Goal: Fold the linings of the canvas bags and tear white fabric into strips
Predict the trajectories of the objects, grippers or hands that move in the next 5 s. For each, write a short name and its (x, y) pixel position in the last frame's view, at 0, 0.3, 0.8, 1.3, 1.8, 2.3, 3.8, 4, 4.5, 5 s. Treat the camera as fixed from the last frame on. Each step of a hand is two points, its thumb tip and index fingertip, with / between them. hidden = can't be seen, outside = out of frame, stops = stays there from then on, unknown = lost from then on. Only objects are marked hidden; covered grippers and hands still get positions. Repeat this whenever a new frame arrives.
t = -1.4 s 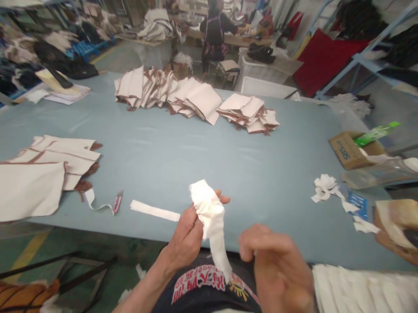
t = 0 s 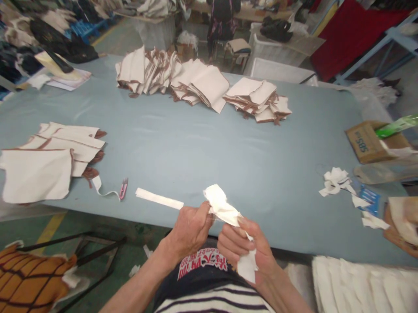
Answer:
white fabric piece: (226, 211) (236, 210) (254, 190) (275, 160) (261, 180) (261, 193) (248, 189) (249, 189) (284, 197) (271, 198)
frayed white fabric strip: hidden hidden hidden (232, 251) (203, 215) (214, 202) (224, 197) (225, 195) (219, 193) (221, 185)
left hand: (211, 214)/(213, 220) (206, 222)/(210, 229) (208, 224)/(215, 208) (225, 249)/(229, 256) (207, 225)/(214, 195) (219, 209)/(219, 176) (230, 195)/(235, 209) (232, 189)/(233, 194) (228, 184)/(227, 184) (228, 201)/(230, 209)
right hand: (239, 217)/(247, 239) (270, 206)/(279, 240) (286, 182)/(298, 201) (303, 150)/(306, 167) (273, 180)/(275, 196) (265, 201)/(254, 205) (243, 190)/(241, 196) (243, 189)/(242, 197) (288, 193)/(276, 199) (268, 200)/(262, 214)

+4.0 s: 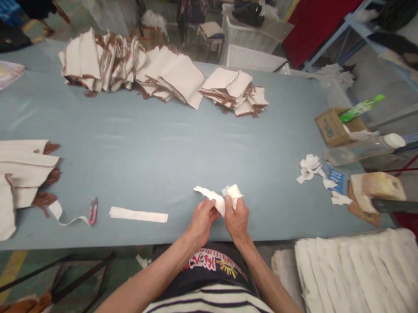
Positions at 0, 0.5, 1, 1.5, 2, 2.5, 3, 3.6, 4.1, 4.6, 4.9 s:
white fabric piece: (233, 194) (267, 199) (254, 210) (211, 227) (177, 247) outside outside outside outside hidden outside
frayed white fabric strip: (212, 197) (206, 196) (206, 189) (208, 198) stops
left hand: (216, 199)/(217, 202) (211, 193)/(211, 192) (211, 217)/(216, 221) (203, 210)/(218, 203) (160, 216)/(170, 204) outside outside outside outside unknown
right hand: (227, 196)/(228, 203) (270, 195)/(260, 201) (252, 214)/(247, 228) (208, 249)/(218, 257) (182, 270)/(186, 284) outside outside outside outside unknown

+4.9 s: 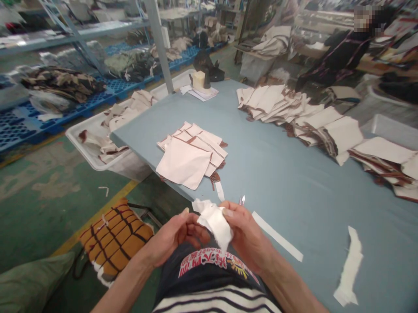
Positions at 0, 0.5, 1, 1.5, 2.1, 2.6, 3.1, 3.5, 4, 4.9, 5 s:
white fabric piece: (215, 221) (213, 215) (198, 208) (186, 200) (179, 206) (189, 211) (190, 219) (184, 216) (205, 231) (201, 223) (201, 226)
left hand: (192, 210)/(202, 236) (202, 218)/(212, 208) (207, 206)/(205, 208) (182, 189)/(183, 194) (170, 188)/(178, 178) (160, 188)/(168, 177) (161, 193)/(169, 180) (142, 191)/(167, 177) (191, 206)/(203, 204) (189, 206)/(198, 195) (192, 212)/(199, 198)
right hand: (223, 209)/(220, 222) (218, 202)/(214, 209) (217, 205)/(215, 219) (218, 205)/(217, 219) (217, 210)/(207, 187) (231, 218)/(198, 225) (220, 237)/(204, 253) (214, 230)/(209, 250) (216, 221)/(203, 249) (219, 233)/(214, 236) (218, 235)/(213, 240)

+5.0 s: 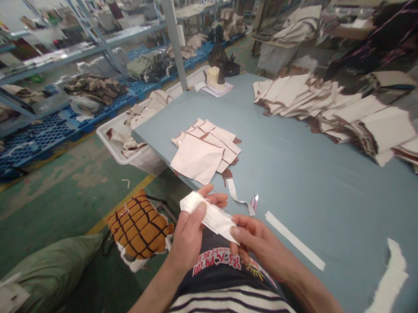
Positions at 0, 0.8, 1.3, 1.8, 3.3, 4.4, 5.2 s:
white fabric piece: (212, 217) (216, 226) (216, 224) (224, 193) (226, 197) (250, 162) (231, 160)
left hand: (203, 202)/(211, 190) (228, 240)/(252, 237) (229, 248)/(250, 249) (230, 227)/(243, 223) (217, 188)/(221, 189) (217, 170)/(218, 172) (205, 140)/(201, 147)
right hand: (228, 226)/(224, 232) (227, 210)/(217, 214) (219, 215)/(213, 220) (225, 184)/(230, 197) (230, 185)/(226, 200) (265, 146)/(260, 154) (252, 150)/(241, 161)

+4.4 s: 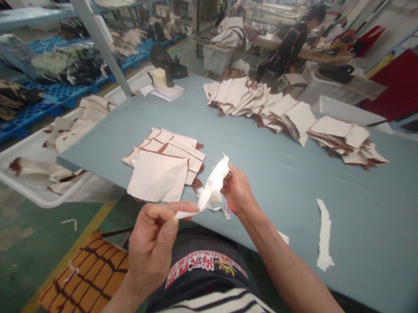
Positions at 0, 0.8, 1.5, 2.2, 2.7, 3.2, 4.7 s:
white fabric piece: (212, 188) (191, 194) (206, 191) (210, 194) (208, 198) (199, 207) (189, 197)
left hand: (175, 217)/(176, 221) (151, 180)/(150, 186) (197, 211)/(199, 205) (202, 212)/(201, 220) (193, 236)/(185, 250) (184, 227)/(181, 239) (191, 169)/(180, 184)
right hand: (224, 163)/(221, 170) (211, 175)/(203, 186) (205, 191)/(207, 203) (211, 191)/(212, 203) (215, 182)/(213, 192) unknown

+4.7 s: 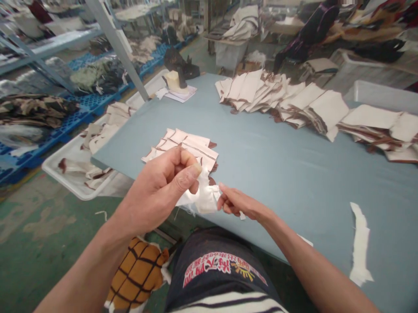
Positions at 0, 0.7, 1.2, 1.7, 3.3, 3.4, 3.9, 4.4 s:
white fabric piece: (202, 195) (190, 206) (191, 201) (184, 191) (181, 183) (197, 182) (228, 148) (196, 138)
left hand: (204, 168)/(193, 183) (171, 165)/(164, 178) (165, 148)/(165, 166) (127, 140)/(117, 146) (134, 130)/(138, 132) (150, 117)/(154, 122) (210, 89)/(220, 94) (200, 72)/(198, 79)
right hand: (216, 186)/(222, 206) (201, 206)/(196, 210) (208, 207)/(216, 221) (223, 218)/(227, 236) (222, 230)/(226, 249) (233, 227)/(234, 245) (251, 184)/(250, 198) (210, 145)/(201, 166)

